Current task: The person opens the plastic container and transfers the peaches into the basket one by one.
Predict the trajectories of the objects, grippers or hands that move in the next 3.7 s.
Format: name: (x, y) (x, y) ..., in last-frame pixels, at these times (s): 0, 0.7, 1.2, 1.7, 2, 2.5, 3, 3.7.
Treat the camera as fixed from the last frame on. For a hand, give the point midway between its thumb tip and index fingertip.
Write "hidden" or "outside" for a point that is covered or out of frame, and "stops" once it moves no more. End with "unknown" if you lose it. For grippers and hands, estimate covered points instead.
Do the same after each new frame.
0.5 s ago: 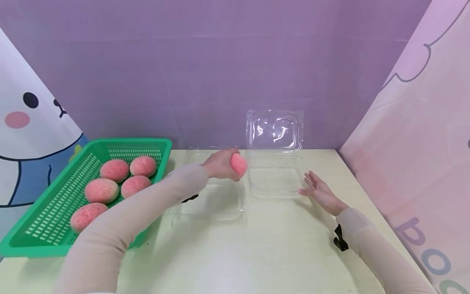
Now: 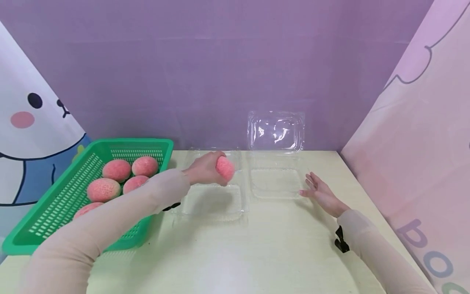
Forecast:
pink peach: (225, 168) (203, 173) (184, 175) (164, 175) (152, 176) (135, 185) (130, 199) (133, 211)
left hand: (226, 172) (204, 175) (186, 177) (168, 176) (157, 176) (139, 184) (135, 202) (138, 213)

